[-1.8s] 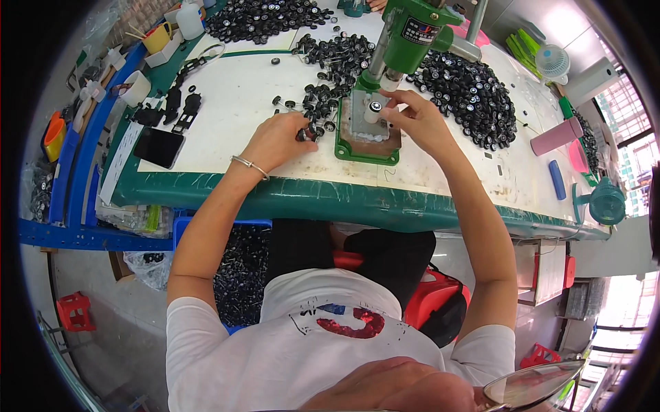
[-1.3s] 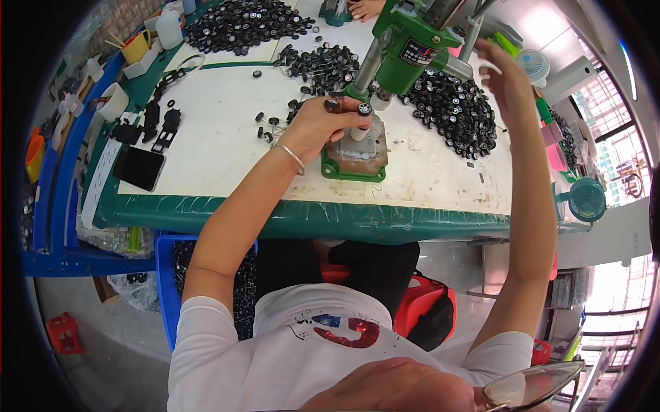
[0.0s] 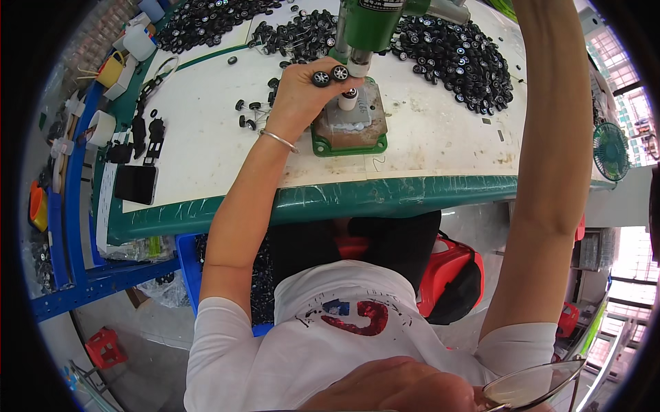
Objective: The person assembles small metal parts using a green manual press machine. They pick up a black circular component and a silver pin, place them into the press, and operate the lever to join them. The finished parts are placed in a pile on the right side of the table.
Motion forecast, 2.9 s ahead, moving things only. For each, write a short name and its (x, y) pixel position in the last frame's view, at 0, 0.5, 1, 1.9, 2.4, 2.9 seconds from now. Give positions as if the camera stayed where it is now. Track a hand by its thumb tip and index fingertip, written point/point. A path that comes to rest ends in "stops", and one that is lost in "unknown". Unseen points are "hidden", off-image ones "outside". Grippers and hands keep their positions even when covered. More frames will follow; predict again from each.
bunch of black wheel axles: (326, 78) (326, 82) (304, 68) (251, 152) (274, 130) (286, 124)
small black toy wheel: (350, 93) (350, 93) (327, 85) hidden hidden hidden
small black toy wheel: hidden hidden hidden (433, 77) (355, 88) (344, 85)
left hand: (359, 86)/(348, 80) (357, 89)/(352, 76) (328, 63)/(330, 66) (255, 161)/(268, 147) (300, 131)/(300, 127) (295, 96)/(298, 100)

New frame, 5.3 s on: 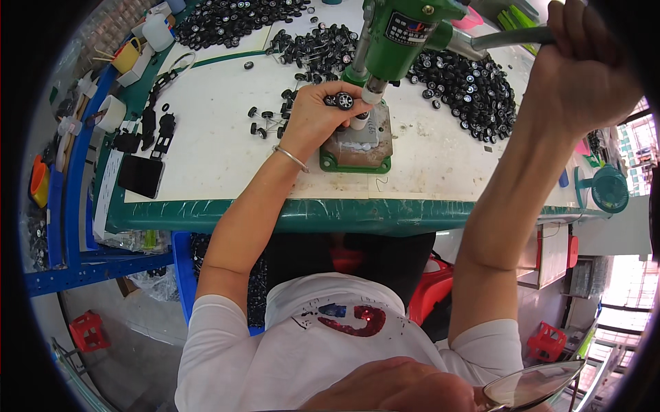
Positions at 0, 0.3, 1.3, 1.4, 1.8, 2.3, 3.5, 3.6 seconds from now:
metal press lever: (516, 37) (515, 32) (480, 1) stops
bunch of black wheel axles: (338, 101) (338, 99) (214, 151) (223, 139) (246, 126) (271, 130) (307, 98) (305, 96)
small black toy wheel: hidden hidden (434, 103) (434, 103) (381, 103) (359, 108) stops
left hand: (369, 107)/(363, 98) (370, 107)/(364, 97) (238, 138)/(244, 137) (248, 135)/(249, 128) (269, 125)/(265, 122) (279, 105)/(286, 100) (346, 97)/(343, 101) (343, 96)/(340, 100)

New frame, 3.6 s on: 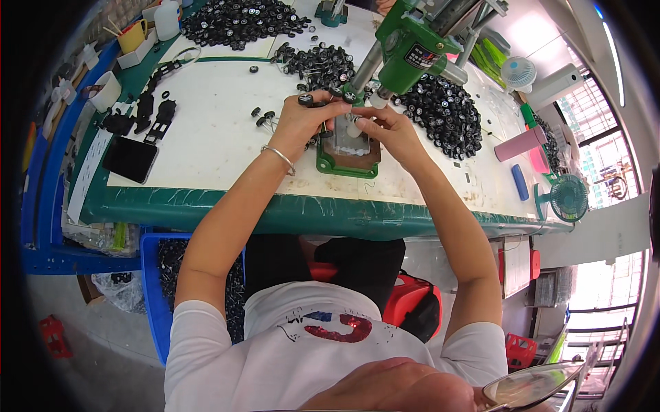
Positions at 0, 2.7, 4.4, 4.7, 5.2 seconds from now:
bunch of black wheel axles: (313, 102) (330, 103) stops
left hand: (348, 106)/(343, 110) (361, 112)/(357, 109) (367, 113)/(360, 113) (365, 115)/(359, 113) (363, 117)/(355, 116)

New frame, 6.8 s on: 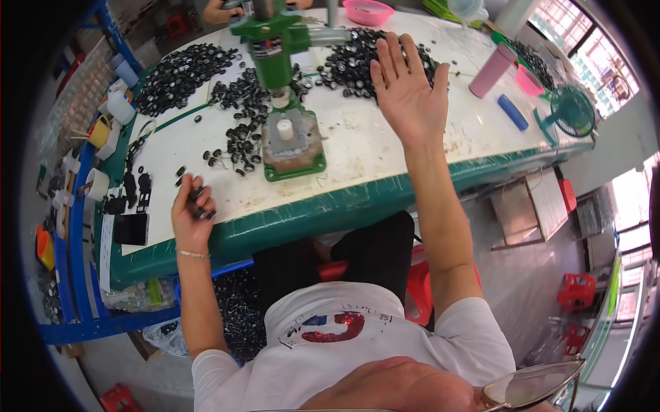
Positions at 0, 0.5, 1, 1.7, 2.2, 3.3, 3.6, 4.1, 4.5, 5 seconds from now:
bunch of black wheel axles: (197, 203) (186, 275) hidden hidden hidden hidden hidden hidden hidden hidden
left hand: (183, 180)/(188, 179) (168, 258)/(174, 255) (196, 283)/(200, 284) (335, 274)/(334, 278) (430, 260)/(424, 266) (436, 238)/(428, 242) (441, 233)/(428, 238) (424, 221)/(421, 224) (416, 206)/(415, 211) (384, 210)/(386, 207)
right hand: (447, 65)/(403, 35) (476, 125)/(431, 82) unknown

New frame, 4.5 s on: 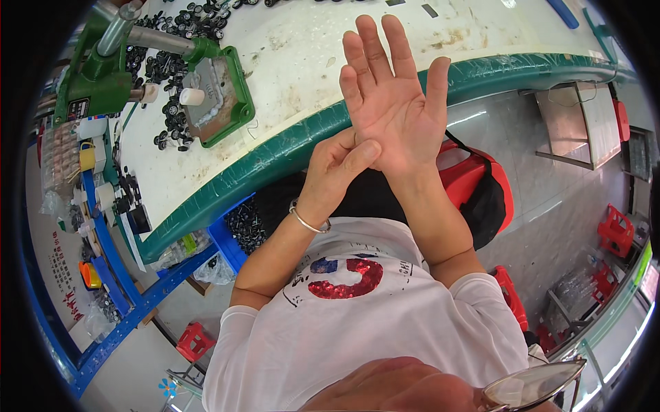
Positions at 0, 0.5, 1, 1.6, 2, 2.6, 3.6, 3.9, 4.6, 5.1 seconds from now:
small black toy wheel: hidden hidden hidden hidden hidden hidden (328, 16) (307, 5) (195, 89) (196, 89)
silver axle with black wheel: hidden hidden hidden hidden hidden hidden (189, 141) (176, 130) (155, 127) (195, 74)
left hand: (374, 148)/(383, 148) (333, 154)/(340, 145) (195, 181)/(197, 173) (185, 175)/(187, 167) (187, 158)/(190, 150) (178, 163)/(181, 155) (196, 142)/(187, 129) (173, 130)/(174, 128) (159, 130)/(161, 119) (199, 85)/(197, 79)
right hand: (449, 63)/(390, 18) (376, 41)/(311, 23) (378, 4)/outside outside outside (277, 23)/outside (344, 18)/(341, 9) (319, 5)/outside (202, 70)/(208, 68) unknown

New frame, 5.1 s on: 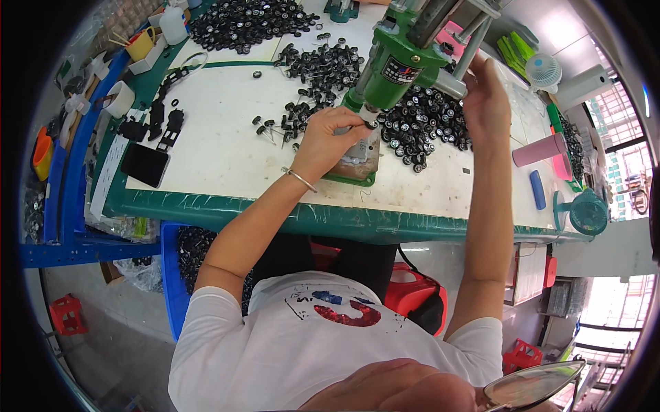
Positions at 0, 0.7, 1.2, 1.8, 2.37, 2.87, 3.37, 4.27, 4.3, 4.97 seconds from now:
metal press lever: (471, 47) hidden hidden (549, 100) (472, 45) (473, 64) stops
small black toy wheel: (355, 132) (357, 134) (357, 134) (357, 134) (302, 114) hidden hidden hidden hidden hidden
silver axle with black wheel: (369, 125) (361, 122) (362, 124) (361, 123) (283, 101) (283, 158) (268, 121) (299, 132) (300, 131) (314, 127)
silver axle with black wheel: hidden hidden hidden hidden hidden (302, 156) (302, 110) (335, 119) (336, 120) (348, 118)
small black toy wheel: hidden hidden hidden hidden hidden hidden (422, 164) (355, 126) stops
left hand: (366, 134)/(363, 127) (365, 129)/(371, 118) (364, 129)/(367, 120) (361, 129)/(362, 122) (297, 108)/(295, 101) (299, 162)/(298, 152) (299, 121)/(300, 114) (331, 132)/(332, 124) (332, 132)/(332, 123) (346, 127)/(343, 121)

